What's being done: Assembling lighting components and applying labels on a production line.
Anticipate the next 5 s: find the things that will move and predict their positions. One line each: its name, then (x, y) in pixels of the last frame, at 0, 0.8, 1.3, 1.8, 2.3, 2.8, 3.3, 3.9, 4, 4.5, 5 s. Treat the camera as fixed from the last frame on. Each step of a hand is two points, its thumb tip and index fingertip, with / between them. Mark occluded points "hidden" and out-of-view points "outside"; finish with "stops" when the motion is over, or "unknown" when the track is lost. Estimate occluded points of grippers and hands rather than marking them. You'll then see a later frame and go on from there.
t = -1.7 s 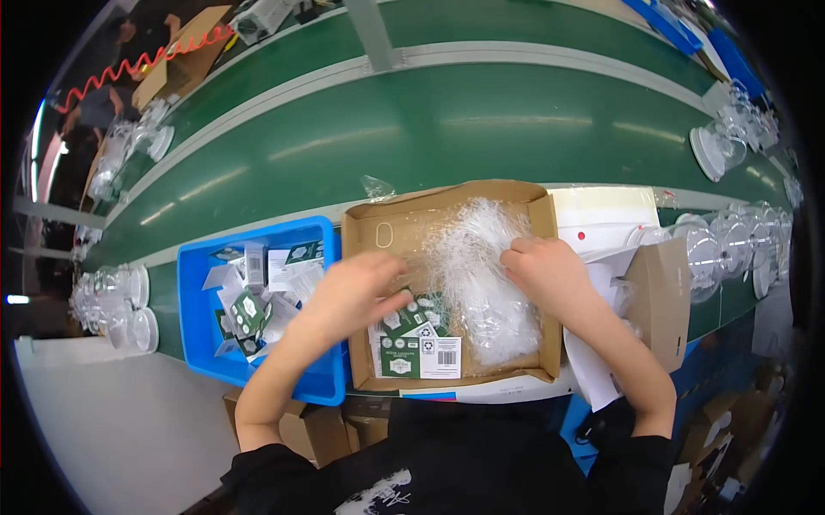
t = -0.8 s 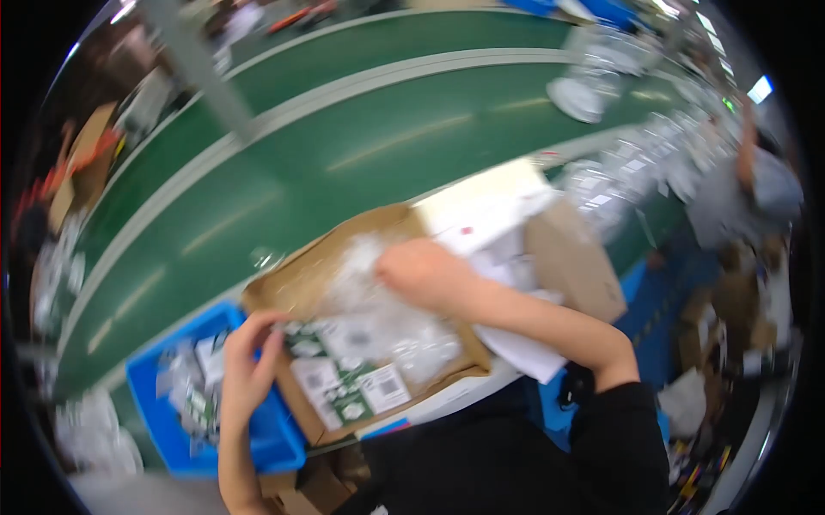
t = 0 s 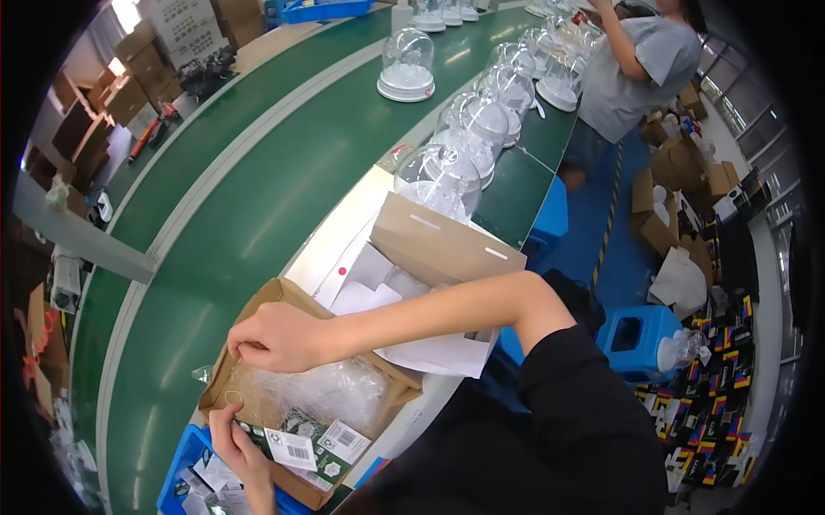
green and white hang tag: (278, 445) (266, 437) (263, 439) (256, 445) (252, 410) (275, 427) (273, 421) (289, 414) (297, 411) (277, 419) (285, 418)
left hand: (235, 426)/(235, 407) (234, 417)/(220, 400) (218, 414)/(220, 411) (209, 398)/(209, 395) (246, 418)/(209, 374) (296, 434)/(248, 391) (278, 423)/(267, 408) (282, 417)/(281, 399) (287, 414)/(281, 389) (292, 412)/(286, 406) (297, 414)/(289, 408)
right hand: (246, 352)/(247, 359) (270, 409)/(267, 407) (267, 412)/(268, 406) (263, 429)/(268, 422) (257, 402)/(259, 402) (281, 416)/(282, 412) (276, 383)/(278, 381) (290, 389)/(289, 386) (293, 381)/(290, 381) (292, 385)/(287, 387) (294, 388)/(293, 393)

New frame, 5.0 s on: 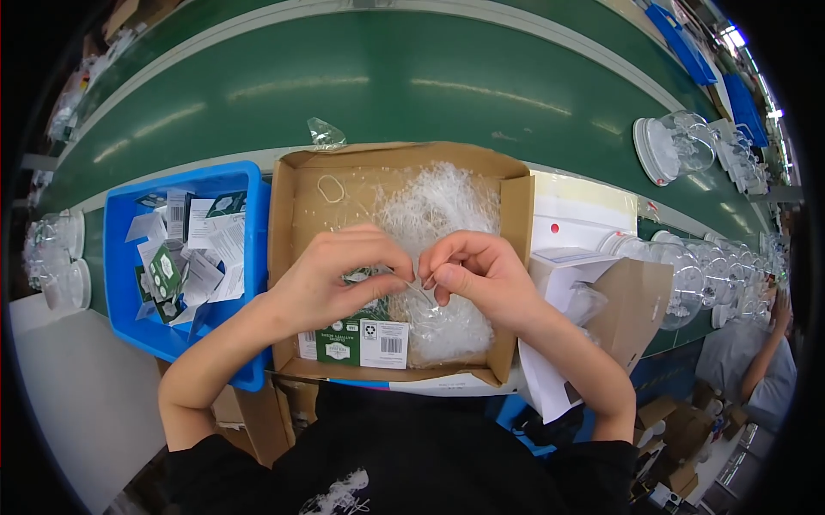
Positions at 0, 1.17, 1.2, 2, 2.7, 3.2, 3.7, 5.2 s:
green and white hang tag: (383, 278) (380, 277) (380, 276) (380, 279) (390, 292) (385, 320) (401, 285) (381, 300)
clear plastic loop fastener: (420, 285) (421, 289) (421, 288) (422, 281) (403, 263) (405, 268) (415, 268) (417, 270)
left hand: (399, 288)/(403, 276) (401, 291)/(410, 279) (402, 290)/(411, 278) (403, 290)/(407, 279) (386, 282)/(387, 273) (367, 284)/(364, 283) (400, 271)/(395, 264) (402, 283)/(418, 241)
right hand: (437, 270)/(425, 270) (429, 276)/(419, 283) (429, 277)/(419, 283) (430, 285)/(422, 280) (417, 276)/(407, 273) (435, 265)/(418, 262) (436, 282)/(420, 270) (430, 278)/(423, 268)

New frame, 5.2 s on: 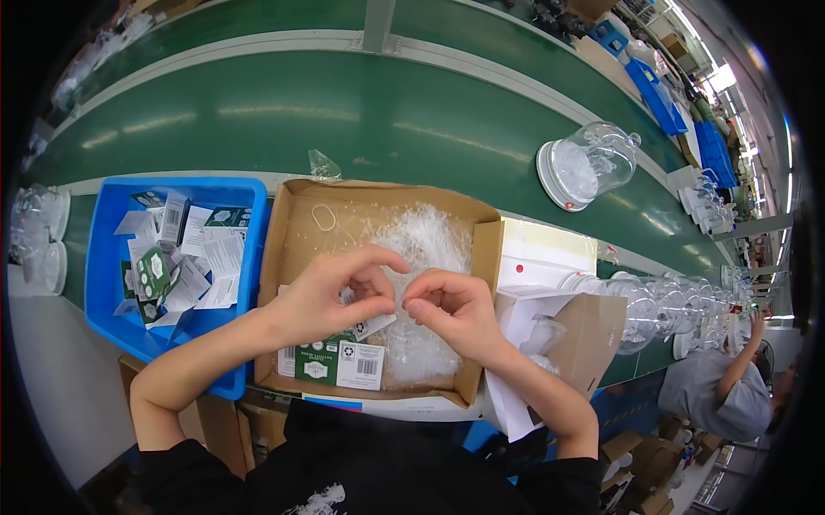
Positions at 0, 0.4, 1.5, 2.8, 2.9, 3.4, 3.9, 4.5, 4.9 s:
green and white hang tag: (367, 321) (369, 326) (348, 316) hidden hidden hidden (426, 201) (539, 111) (520, 106)
clear plastic loop fastener: (401, 296) (402, 301) hidden hidden hidden hidden (481, 164) (564, 96) (553, 92)
left hand: (387, 306)/(404, 270) (390, 316)/(409, 277) (358, 305)/(375, 266) (363, 275)/(373, 238) (369, 282)/(382, 238) (350, 242)/(368, 208) (441, 188)/(463, 157) (549, 94)/(552, 88) (545, 87)/(545, 82)
right hand: (411, 305)/(405, 295) (407, 313)/(409, 304) (384, 304)/(385, 301) (378, 283)/(379, 270) (385, 273)/(386, 261) (408, 240)/(404, 239) (505, 168)/(499, 162) (572, 102)/(573, 104) (561, 99)/(561, 102)

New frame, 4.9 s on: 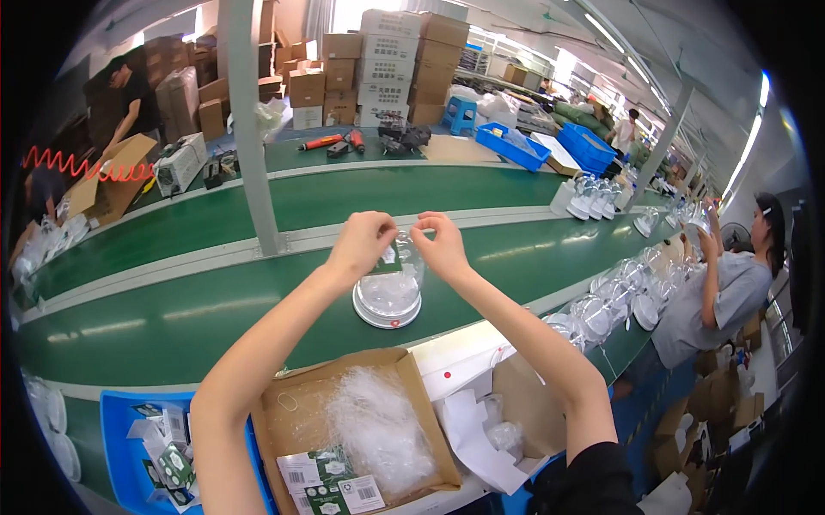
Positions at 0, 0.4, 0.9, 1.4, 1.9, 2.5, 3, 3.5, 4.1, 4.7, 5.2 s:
green and white hang tag: (384, 259) (377, 258) (352, 258) (363, 242) hidden hidden (291, 173) (291, 154) hidden hidden hidden
clear dome lamp with white base: (389, 283) (389, 283) (389, 283) (389, 283) (389, 283) (359, 266) (339, 180) (320, 185) (281, 193) stops
left hand: (394, 233)/(393, 228) (386, 234)/(388, 226) (358, 242)/(364, 228) (367, 245)/(371, 238) (359, 249)/(362, 241) (343, 215)/(340, 212) (322, 164)/(325, 155) (323, 179)/(321, 159) (367, 358)/(385, 335) (312, 429)/(319, 418) (299, 420)/(306, 411)
right hand: (413, 231)/(415, 232) (404, 236)/(409, 238) (392, 239)/(392, 238) (376, 245)/(383, 247) (367, 248)/(375, 250) (479, 403)/(481, 396) (516, 438)/(518, 430) (518, 440)/(521, 431) (503, 488)/(499, 485) (468, 512)/(465, 507) outside

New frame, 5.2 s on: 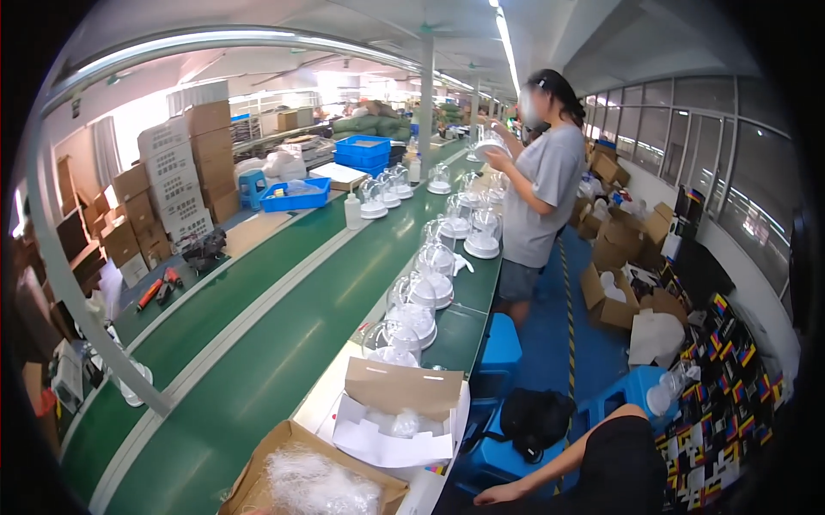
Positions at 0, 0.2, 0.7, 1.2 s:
left hand: outside/(264, 513) outside outside outside
right hand: (476, 512)/(473, 512) outside outside (487, 500)/(484, 505)

